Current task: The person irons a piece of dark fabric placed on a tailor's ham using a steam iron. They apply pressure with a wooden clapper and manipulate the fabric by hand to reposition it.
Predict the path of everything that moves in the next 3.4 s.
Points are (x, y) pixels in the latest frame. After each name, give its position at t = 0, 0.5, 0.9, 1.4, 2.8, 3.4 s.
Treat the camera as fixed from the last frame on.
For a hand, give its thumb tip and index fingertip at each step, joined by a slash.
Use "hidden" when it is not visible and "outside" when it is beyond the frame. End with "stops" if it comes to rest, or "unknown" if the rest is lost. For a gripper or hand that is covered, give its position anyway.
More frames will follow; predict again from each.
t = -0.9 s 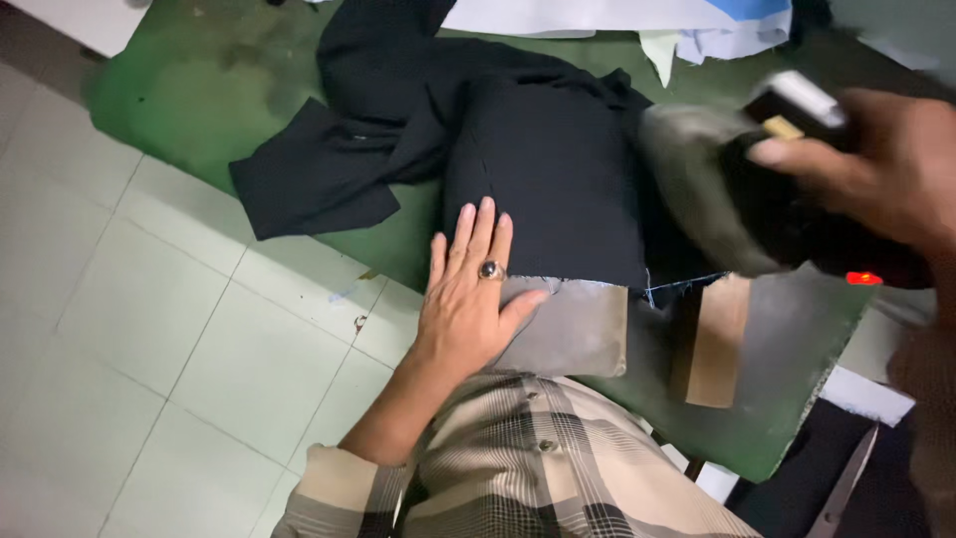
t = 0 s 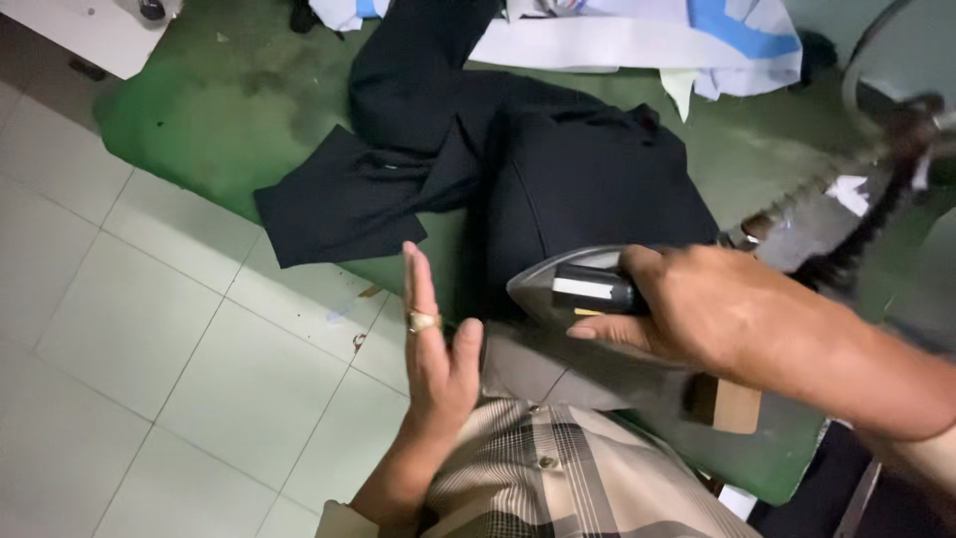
steam iron with black handle: (620, 303) (677, 132) (725, 179) (791, 349) (891, 209) (891, 209)
dark fabric garment: (530, 172) (530, 172) (530, 172) (530, 172) (530, 172) (433, 163)
left hand: (469, 322)/(418, 258) (610, 354)/(586, 269) (593, 347)/(562, 259) (688, 244)/(653, 175) (485, 307)/(487, 253) (81, 342)/(67, 272)
right hand: (580, 332)/(653, 298) (610, 75)/(717, 98) (650, 139)/(718, 143) (773, 369)/(778, 336) (703, 310)/(643, 330) (731, 168)/(722, 198)

